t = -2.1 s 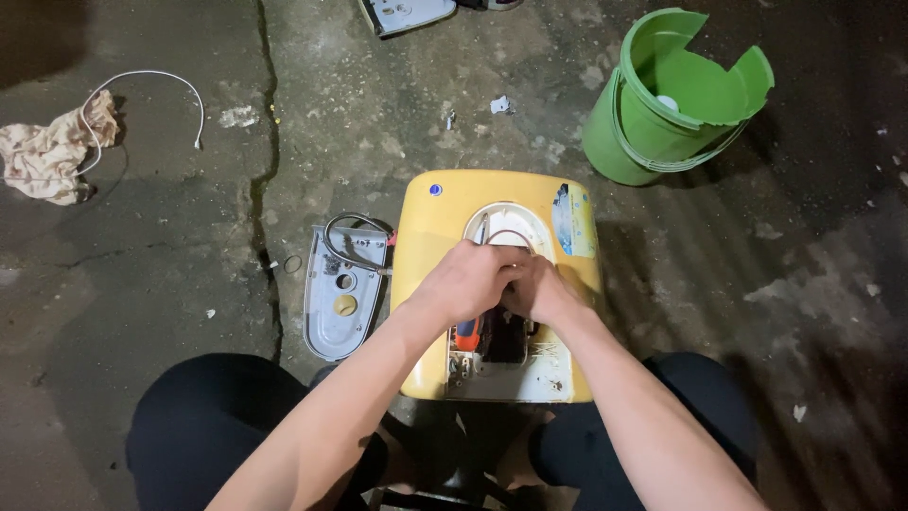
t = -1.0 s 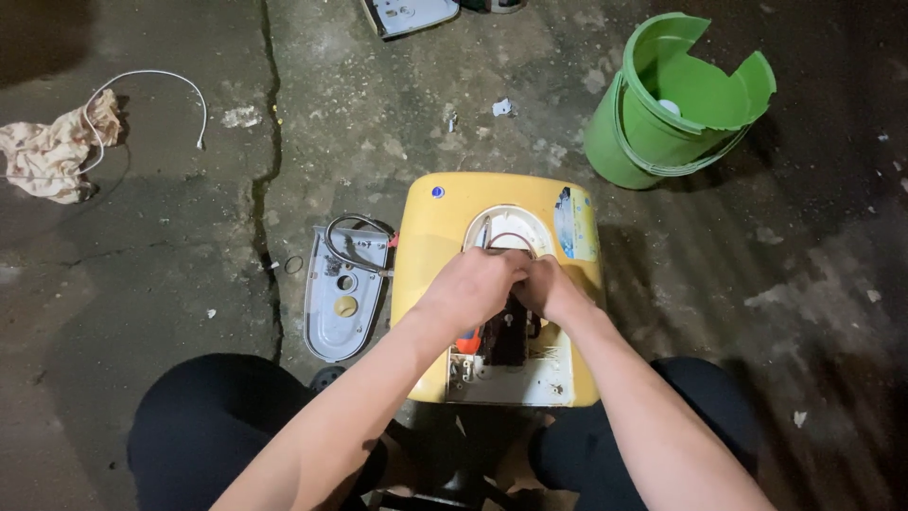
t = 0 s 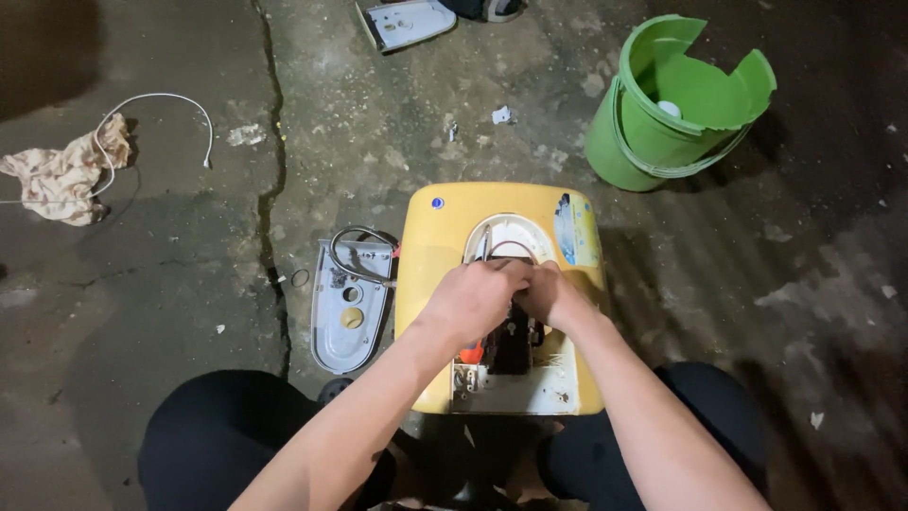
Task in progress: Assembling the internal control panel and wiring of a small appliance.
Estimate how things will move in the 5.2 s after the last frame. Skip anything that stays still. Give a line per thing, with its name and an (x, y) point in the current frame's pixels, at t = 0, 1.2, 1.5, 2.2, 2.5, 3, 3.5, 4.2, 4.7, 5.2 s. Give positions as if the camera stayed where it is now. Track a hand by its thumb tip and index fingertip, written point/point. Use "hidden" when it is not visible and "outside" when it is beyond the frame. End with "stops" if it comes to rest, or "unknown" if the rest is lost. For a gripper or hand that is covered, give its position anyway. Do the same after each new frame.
yellow water heater: (501, 298) (501, 298) (501, 298) (501, 298) (509, 303) (519, 303) (506, 312) (518, 306) (543, 347) (543, 347)
metal socket wrench: hidden hidden hidden (583, 215) (608, 233) (605, 227) (604, 241) (611, 223) (603, 284) (598, 265)
left hand: (508, 290)/(520, 281) (520, 279)/(527, 277) (519, 287)/(524, 290) (477, 283)/(438, 233) (423, 390)/(426, 328) (434, 401)/(438, 326) (410, 345)/(433, 303) (446, 379)/(459, 325) unknown
right hand: (511, 295)/(526, 297) (514, 295)/(529, 299) (516, 297)/(520, 291) (560, 238)/(559, 251) (587, 238)/(613, 258) (547, 262)/(613, 249) (556, 274)/(610, 263) (605, 249)/(621, 251) (629, 303)/(625, 311) (610, 290)/(616, 288)

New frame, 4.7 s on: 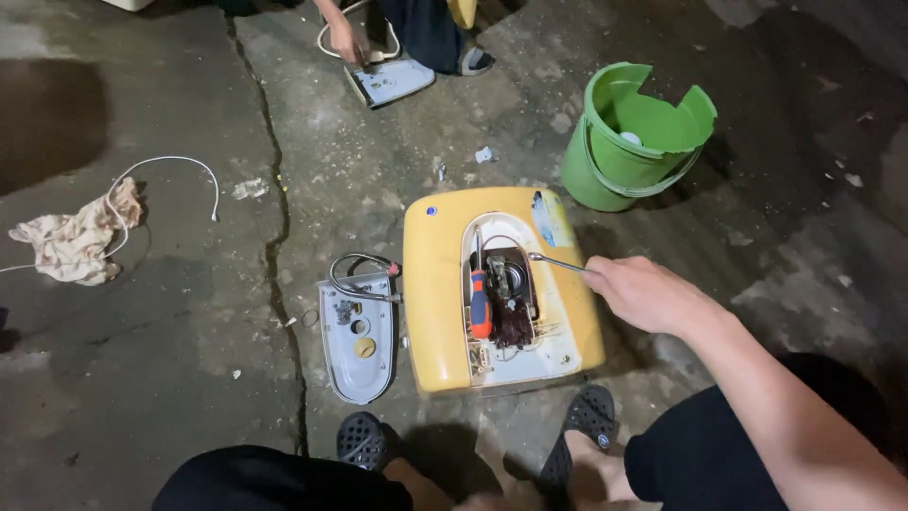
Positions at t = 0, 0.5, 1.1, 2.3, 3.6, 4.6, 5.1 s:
metal socket wrench: (570, 265) (563, 248) (490, 259) (493, 260) (493, 254) stops
right hand: (592, 277)/(593, 288) (575, 267)/(581, 267) (494, 265)/(505, 279) (492, 276)/(490, 281) (494, 284)/(497, 282) stops

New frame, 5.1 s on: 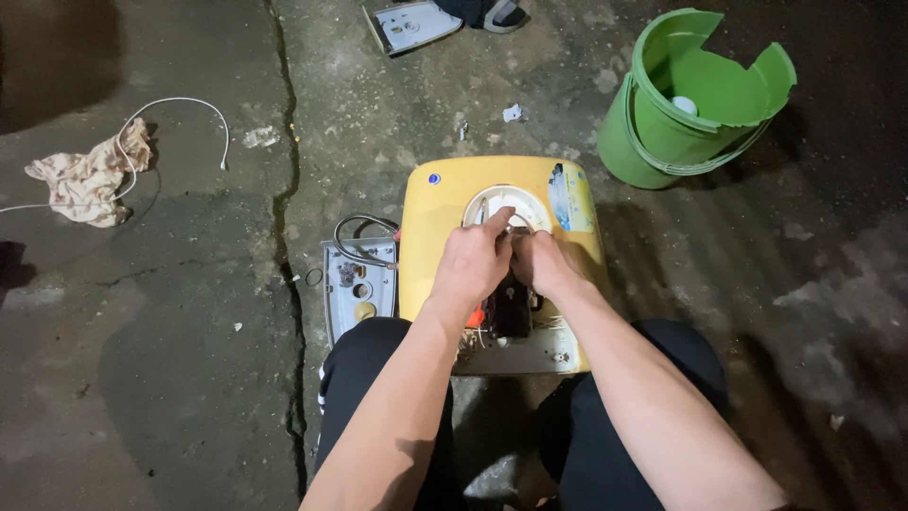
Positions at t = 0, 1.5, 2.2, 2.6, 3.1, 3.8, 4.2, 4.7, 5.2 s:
orange and blue screwdriver: (475, 314) (475, 314) (475, 314) (475, 314) (475, 314) (475, 314) (475, 314) (475, 314) (487, 277)
metal socket wrench: (516, 231) (515, 231) (518, 233) (515, 233) (517, 232) (511, 232) (487, 221) (261, 184) (377, 219)
left hand: (506, 239)/(512, 208) (507, 241)/(509, 219) (512, 244)/(517, 224) (511, 243)/(517, 226) (510, 244)/(515, 227) (506, 242)/(510, 228) (472, 220)/(478, 201) (283, 183)/(277, 163) (358, 208)/(357, 187)
right hand: (510, 257)/(519, 263) (503, 257)/(514, 258) (512, 263)/(527, 265) (515, 268)/(527, 263) (522, 265)/(531, 263) (524, 260)/(527, 263) (556, 238)/(548, 210) (574, 277)/(568, 268) (499, 279)/(507, 284)

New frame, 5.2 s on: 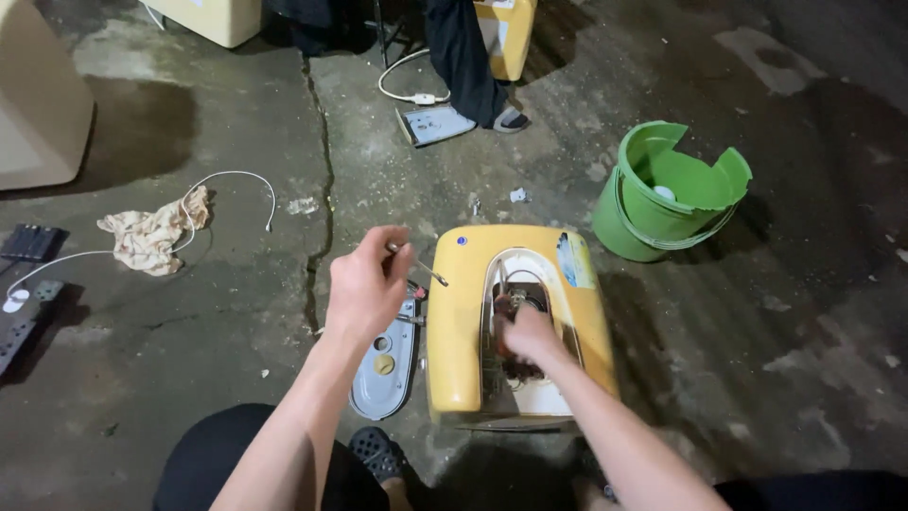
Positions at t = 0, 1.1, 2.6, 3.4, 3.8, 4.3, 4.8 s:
orange and blue screwdriver: (504, 308) hidden (548, 345) stops
metal socket wrench: (417, 264) (495, 276) (477, 295) (484, 295) (483, 293) (488, 298) (486, 283)
left hand: (405, 255)/(403, 240) (490, 281)/(489, 270) (475, 296)/(479, 293) (485, 299)/(478, 307) (484, 302)/(479, 311) (495, 306)/(489, 313) (495, 292)/(488, 304)
right hand: (505, 327)/(511, 332) (490, 299)/(500, 299) (498, 300)/(504, 296) (500, 308)/(495, 302) (498, 312)/(498, 297) (562, 303)/(590, 289) (550, 343)/(599, 316)

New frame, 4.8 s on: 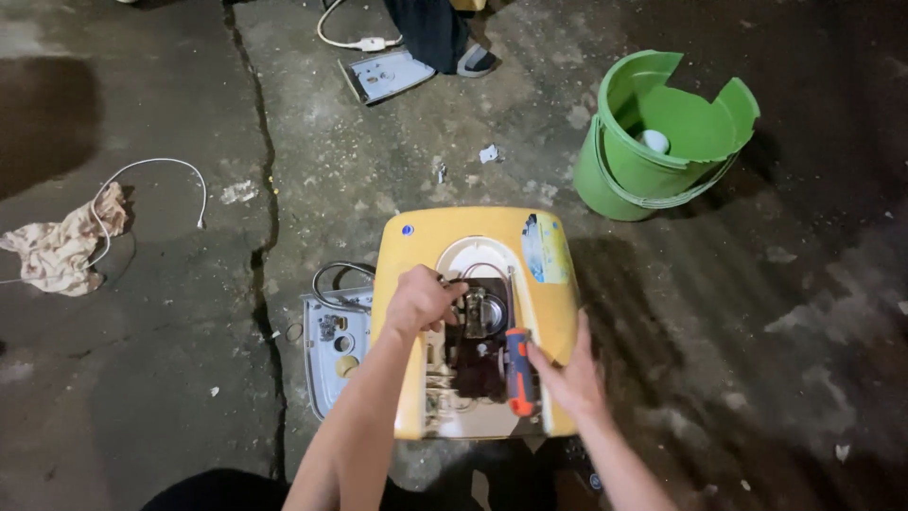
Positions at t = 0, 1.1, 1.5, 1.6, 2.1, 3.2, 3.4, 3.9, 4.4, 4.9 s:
metal socket wrench: (445, 282) (448, 276) (453, 277) (453, 277) (452, 272) (381, 389) (375, 381) (461, 348) (472, 292) (500, 301)
left hand: (457, 292)/(450, 306) (458, 286)/(446, 302) (461, 284)/(450, 298) (464, 283)/(453, 301) (468, 281)/(454, 302) (393, 332)/(413, 368) (394, 359)/(413, 388) (486, 340)/(480, 348) (482, 305)/(479, 292) (501, 298)/(508, 293)
right hand: (523, 348)/(581, 307) (524, 340)/(570, 308) (531, 342)/(574, 303) (532, 341)/(575, 301) (530, 341)/(577, 297) (527, 350)/(576, 307) (535, 361)/(582, 310) (563, 349)/(561, 311) (503, 312)/(488, 296) (504, 318)/(511, 331)

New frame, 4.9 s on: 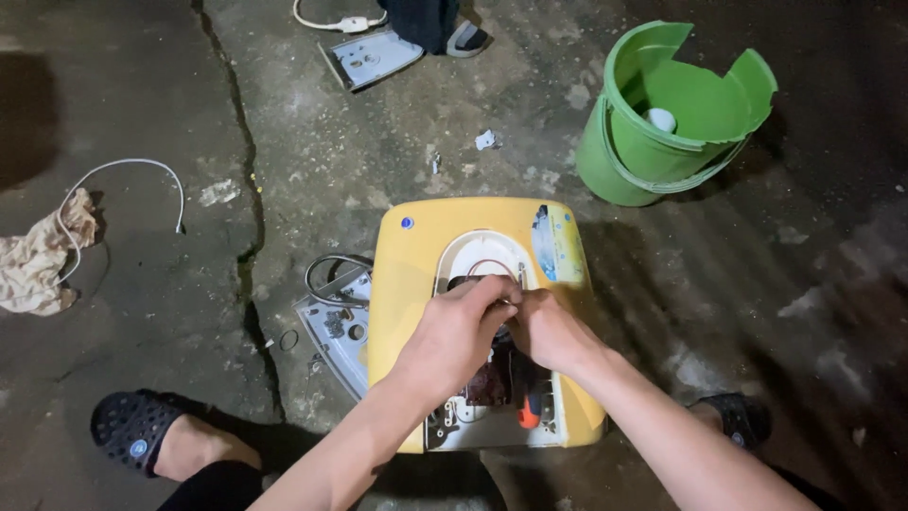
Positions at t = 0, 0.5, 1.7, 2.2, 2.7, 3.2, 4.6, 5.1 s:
metal socket wrench: (505, 301) (491, 297) (493, 275) (492, 291) hidden hidden hidden hidden
left hand: (510, 302)/(517, 297) (491, 305)/(499, 299) (475, 292)/(485, 285) (479, 294)/(488, 291) (478, 296)/(490, 284) (477, 294)/(490, 285) (458, 344)/(492, 314) (464, 333)/(487, 319)
right hand: (508, 316)/(517, 329) (492, 320)/(505, 326) (516, 303)/(498, 281) (496, 321)/(492, 310) (492, 323)/(494, 311) (490, 321)/(488, 306) (854, 365)/(869, 329) unknown

